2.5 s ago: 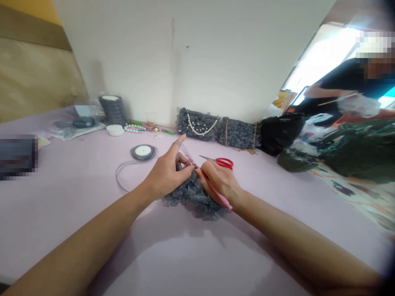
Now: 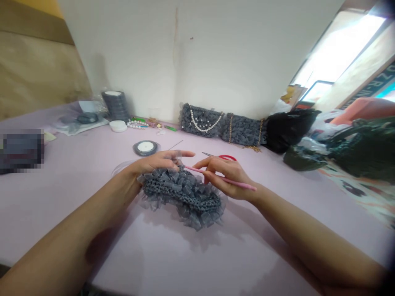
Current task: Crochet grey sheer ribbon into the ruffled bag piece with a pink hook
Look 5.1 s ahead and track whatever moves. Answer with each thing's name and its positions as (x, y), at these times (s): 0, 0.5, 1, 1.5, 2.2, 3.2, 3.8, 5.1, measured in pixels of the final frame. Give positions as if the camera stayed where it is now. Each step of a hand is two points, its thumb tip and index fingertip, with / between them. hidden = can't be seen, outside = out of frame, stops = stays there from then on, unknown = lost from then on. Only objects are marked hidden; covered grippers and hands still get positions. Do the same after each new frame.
pink crochet hook: (222, 178) (214, 175) (223, 166) (226, 168) (233, 169) (228, 174) (223, 171) (219, 176)
grey ruffled crochet bag piece: (184, 194) (196, 202) (196, 187) (196, 187) (195, 181) (187, 186) (197, 188) (194, 189)
left hand: (180, 169)/(194, 155) (201, 177)/(206, 164) (186, 152)/(193, 153) (196, 160)/(196, 140) (190, 165)/(191, 133) (185, 166)/(193, 150) (195, 156)/(196, 152) (198, 166)/(202, 152)
right hand: (206, 174)/(199, 175) (199, 165)/(205, 175) (205, 156)/(212, 170) (206, 159)/(208, 170) (215, 160)/(203, 168) (211, 165)/(198, 167) (204, 159)/(211, 171) (204, 167)/(208, 173)

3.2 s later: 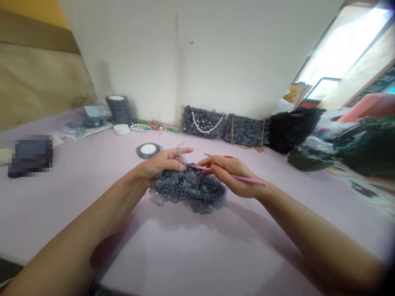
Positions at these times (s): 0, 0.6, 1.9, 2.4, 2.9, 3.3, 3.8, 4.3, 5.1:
pink crochet hook: (229, 176) (224, 173) (220, 178) (222, 180) (224, 180) (225, 175) (225, 181) (220, 177) (220, 177)
grey ruffled crochet bag piece: (188, 187) (198, 190) (195, 191) (193, 196) (187, 198) (186, 204) (189, 204) (200, 206) (204, 197)
left hand: (186, 168)/(194, 152) (196, 158)/(198, 154) (199, 168)/(203, 154) (197, 174)/(202, 151) (186, 172)/(194, 163) (184, 177)/(197, 164) (181, 174)/(196, 164) (198, 181)/(207, 170) (203, 179)/(206, 169)
right hand: (211, 167)/(199, 169) (205, 162)/(212, 173) (205, 169)/(210, 175) (207, 175)/(210, 180) (209, 176)/(208, 181) (209, 172)/(206, 181) (208, 178)/(209, 184) (205, 169)/(209, 180) (201, 166)/(210, 179)

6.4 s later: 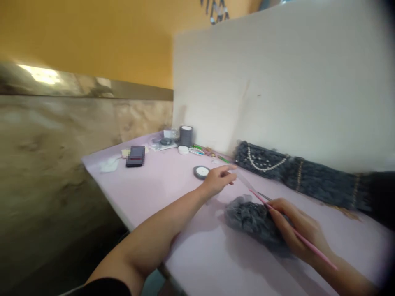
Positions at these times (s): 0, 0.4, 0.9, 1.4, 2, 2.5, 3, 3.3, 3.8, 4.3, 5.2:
pink crochet hook: (289, 226) (288, 223) (330, 257) (349, 281) (330, 287) (331, 284) (321, 279) (326, 274) (330, 270) (329, 255) (291, 215)
grey ruffled crochet bag piece: (256, 220) (253, 218) (277, 231) (292, 247) (295, 263) (295, 261) (284, 256) (287, 248) (289, 243) (289, 238) (256, 213)
left hand: (237, 176)/(238, 169) (235, 180)/(239, 176) (237, 176)/(238, 173) (224, 168)/(225, 167) (312, 219)/(298, 215) (287, 237)/(286, 219) (259, 198)/(269, 196) (266, 206)/(296, 202) (299, 210)/(319, 215) (290, 220)/(271, 224) (266, 203)/(267, 175)
right hand: (272, 212)/(267, 214) (272, 209)/(268, 211) (311, 233)/(306, 239) (328, 257)/(322, 259) (310, 264)/(303, 266) (311, 260)/(303, 261) (304, 261)/(299, 263) (309, 257)/(303, 258) (311, 251)/(305, 253) (315, 236)/(304, 241) (276, 197)/(274, 208)

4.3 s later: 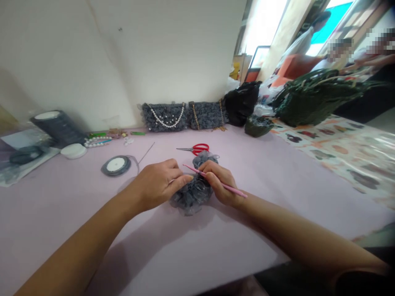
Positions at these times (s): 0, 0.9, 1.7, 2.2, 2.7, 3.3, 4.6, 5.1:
pink crochet hook: (215, 181) (189, 169) (193, 168) (191, 164) (192, 163) (198, 169) (195, 176) (192, 171)
grey ruffled crochet bag piece: (194, 188) (168, 186) (170, 185) (170, 184) (170, 183) (168, 179) (164, 188) (172, 192)
left hand: (189, 175)/(183, 185) (171, 171)/(165, 140) (166, 159)/(165, 144) (170, 175)/(164, 145) (164, 172)/(164, 147) (161, 169)/(159, 144) (158, 175)/(164, 156) (166, 170)/(171, 159)
right hand: (206, 174)/(203, 181) (175, 161)/(179, 170) (174, 161)/(180, 172) (175, 158)/(179, 170) (178, 156)/(178, 171) (181, 162)/(173, 170) (179, 171)/(168, 174) (172, 165)/(182, 175)

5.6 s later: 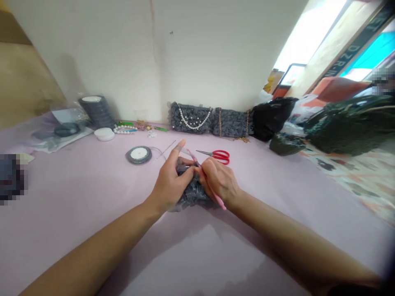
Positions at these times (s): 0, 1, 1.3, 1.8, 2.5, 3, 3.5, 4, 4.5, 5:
pink crochet hook: (209, 183) (216, 183) (217, 186) (218, 185) (216, 183) (216, 175) (220, 172) stops
grey ruffled crochet bag piece: (194, 191) (194, 194) (190, 196) (184, 201) (182, 201) (199, 201) (194, 190) (194, 191) (195, 192) (195, 188)
left hand: (197, 168)/(185, 141) (201, 170)/(195, 149) (192, 174)/(191, 150) (182, 178)/(193, 157) (176, 177)/(190, 160) (203, 180)/(200, 162) (182, 158)/(189, 148) (200, 166)/(196, 148) (200, 182)/(192, 148) (196, 170)/(193, 149)
right hand: (199, 170)/(204, 179) (201, 177)/(205, 180) (204, 179)/(206, 184) (204, 181)/(204, 187) (203, 178)/(201, 186) (198, 167)/(205, 178) (204, 162)/(209, 175) (204, 167)/(205, 178) (204, 165)/(204, 177) (206, 163)/(205, 175)

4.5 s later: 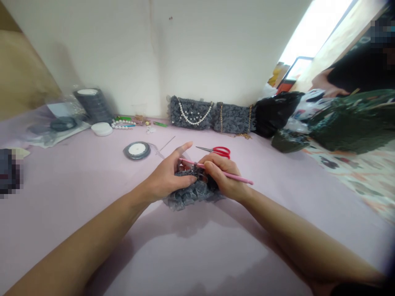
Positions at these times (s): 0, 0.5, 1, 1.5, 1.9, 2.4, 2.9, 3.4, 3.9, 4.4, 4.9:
pink crochet hook: (217, 172) (220, 170) (224, 171) (229, 173) (229, 172) (209, 183) (222, 181) (216, 173) (210, 182) stops
grey ruffled crochet bag piece: (193, 189) (193, 186) (193, 185) (193, 181) (191, 180) (192, 182) (184, 186) (194, 195) stops
left hand: (199, 180)/(191, 144) (194, 167)/(192, 145) (190, 170)/(191, 144) (186, 167)/(187, 141) (184, 166)/(186, 140) (194, 163)/(187, 146) (183, 170)/(190, 153) (192, 171)/(200, 162) (194, 165)/(185, 139) (198, 168)/(192, 146) (198, 168)/(195, 152)
right hand: (203, 162)/(203, 174) (205, 160)/(204, 172) (207, 161)/(201, 172) (210, 164)/(204, 176) (211, 163)/(199, 171) (197, 170)/(199, 177) (206, 171)/(192, 172) (200, 162)/(204, 175) (195, 168)/(203, 178) stops

